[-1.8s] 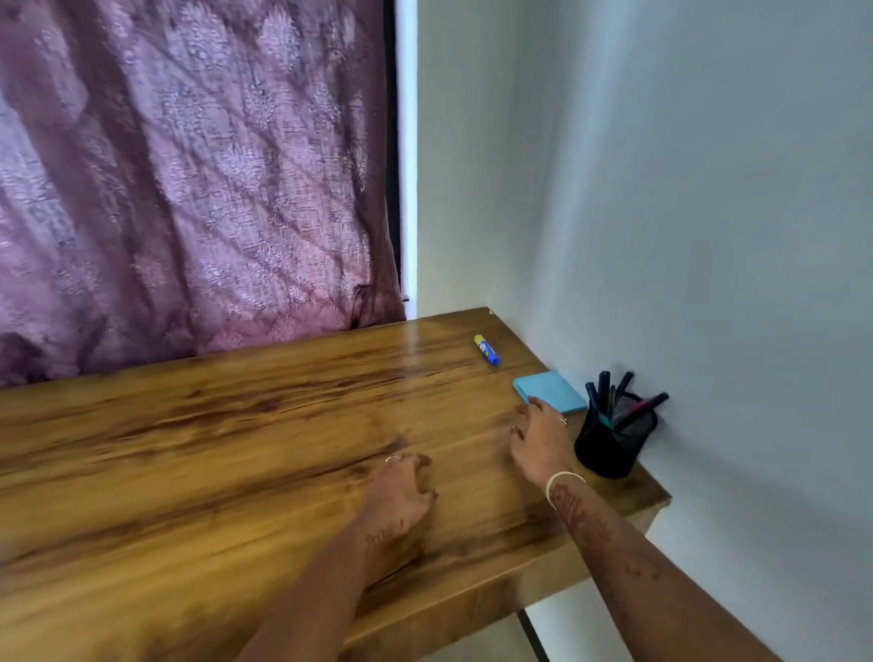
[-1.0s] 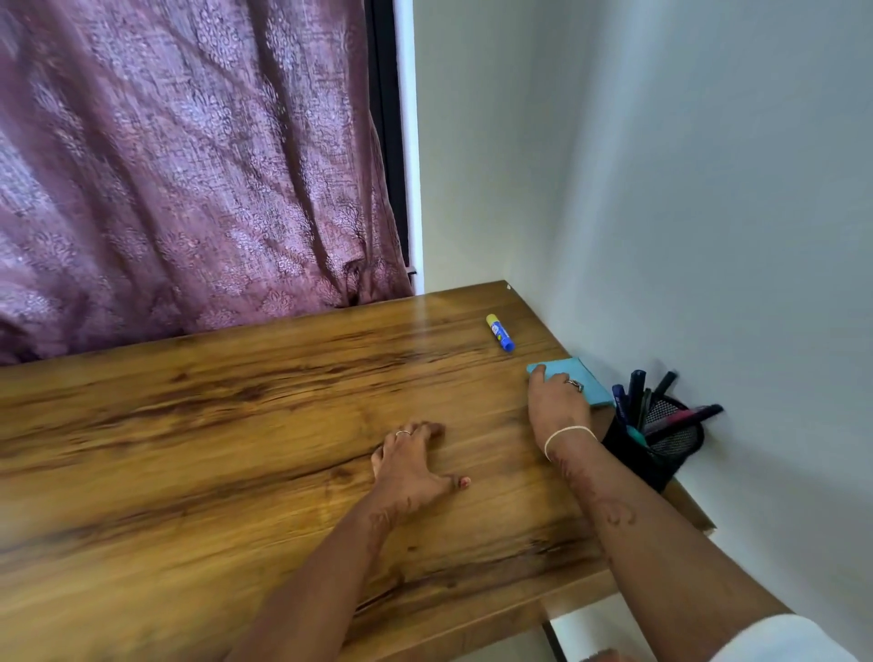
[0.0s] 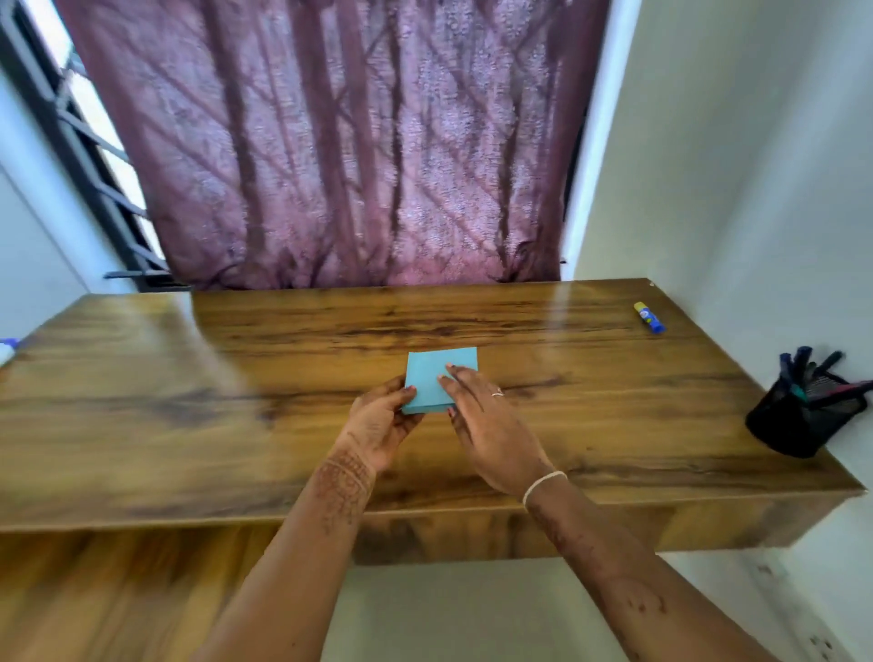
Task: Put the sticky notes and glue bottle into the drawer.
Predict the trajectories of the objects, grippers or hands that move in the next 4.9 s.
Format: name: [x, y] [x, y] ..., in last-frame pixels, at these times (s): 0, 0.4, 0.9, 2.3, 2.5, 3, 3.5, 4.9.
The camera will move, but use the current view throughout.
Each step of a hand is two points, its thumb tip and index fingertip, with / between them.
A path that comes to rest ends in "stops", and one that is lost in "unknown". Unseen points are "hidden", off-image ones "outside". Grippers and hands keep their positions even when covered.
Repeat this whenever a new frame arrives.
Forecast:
blue sticky note pad: [441, 378] [278, 475] [187, 642] outside outside outside outside hidden
white and orange glue bottle: [4, 352] [4, 352] [4, 352] [4, 352] [4, 352] [4, 352] [4, 352] [49, 383]
left hand: [417, 393]/[420, 378] [240, 491]/[249, 469] [144, 652]/[155, 634] outside outside outside/[186, 637] outside outside
right hand: [454, 411]/[442, 377] [322, 473]/[322, 464] [222, 632]/[238, 607] [284, 621]/[297, 590] [284, 622]/[295, 592] [266, 607]/[274, 577] [76, 521]/[87, 491] [32, 425]/[51, 406]

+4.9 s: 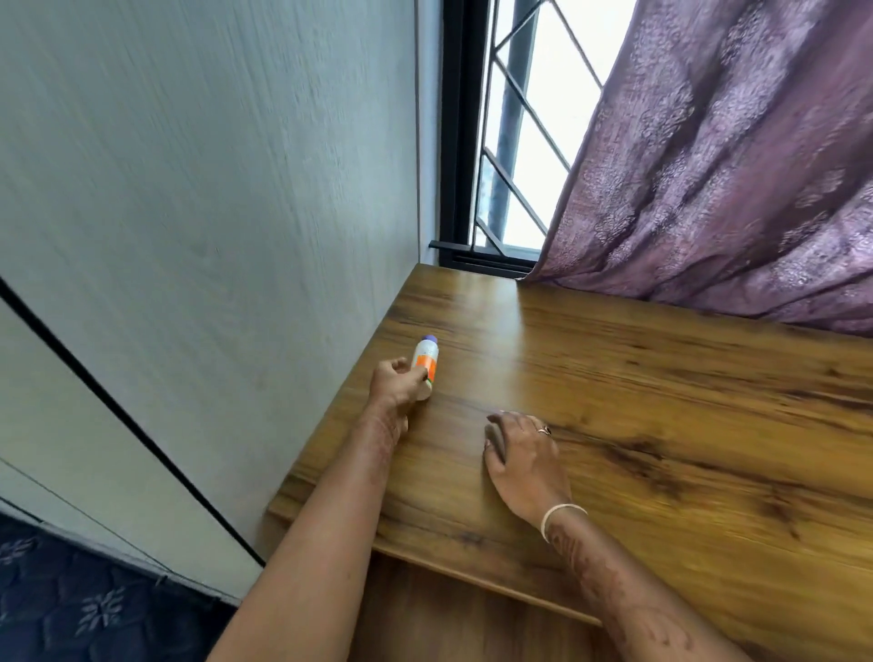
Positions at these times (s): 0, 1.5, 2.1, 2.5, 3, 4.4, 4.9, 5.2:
white and orange glue bottle: [424, 366] outside outside outside outside outside outside outside
left hand: [426, 370]/[415, 361] outside outside outside outside outside outside outside
right hand: [489, 441]/[492, 417] outside outside outside outside outside outside outside

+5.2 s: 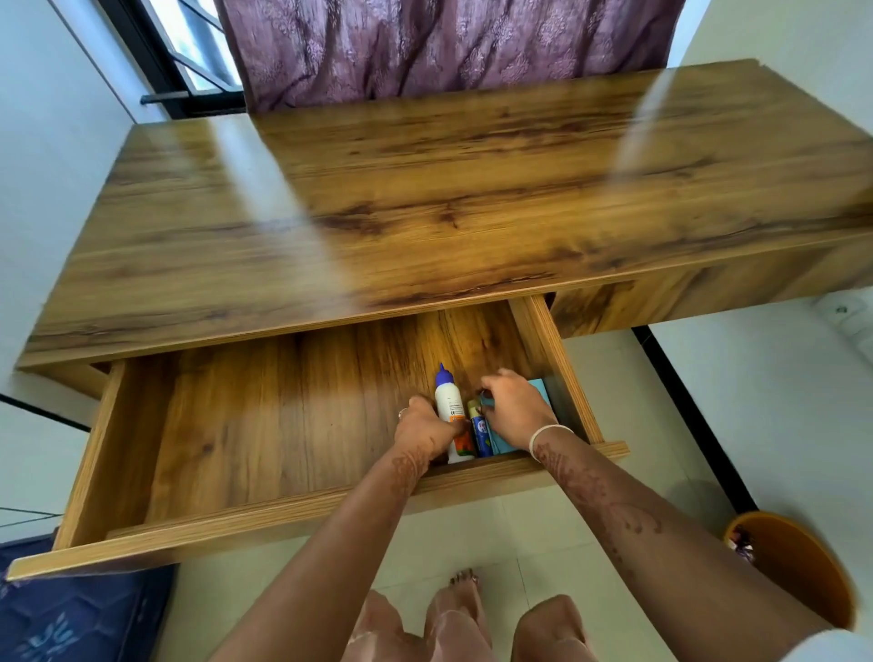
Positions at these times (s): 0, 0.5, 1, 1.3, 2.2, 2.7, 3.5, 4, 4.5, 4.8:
left hand: [469, 423]/[435, 410] [460, 426]/[418, 412] outside/[842, 612] outside outside outside outside outside outside unknown
right hand: [485, 407]/[474, 387] [593, 423]/[585, 412] outside outside outside outside outside outside outside unknown

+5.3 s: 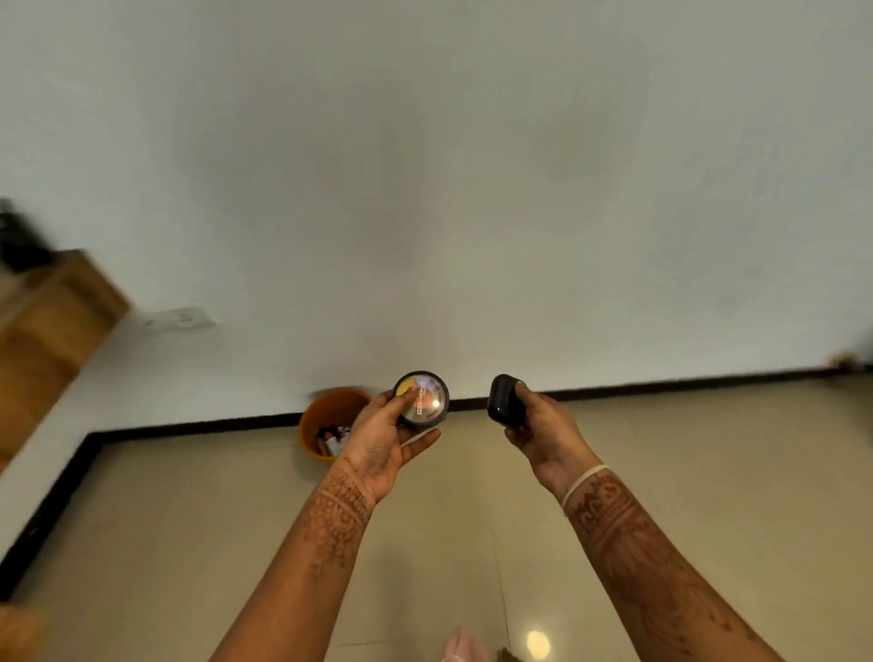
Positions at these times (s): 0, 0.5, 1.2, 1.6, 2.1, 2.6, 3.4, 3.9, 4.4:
round multicolour makeup compact: [420, 399] [137, 566] outside outside outside outside outside outside outside
black earbud case: [506, 400] [236, 460] outside outside outside outside outside outside outside
wooden desk drawer: [16, 632] [16, 632] [16, 632] [16, 632] [16, 632] [16, 632] [16, 632] [16, 632] outside
left hand: [418, 394]/[420, 393] [138, 564]/[148, 558] outside outside outside outside outside outside outside
right hand: [516, 389]/[510, 393] [245, 443]/[248, 446] outside outside outside outside outside outside outside

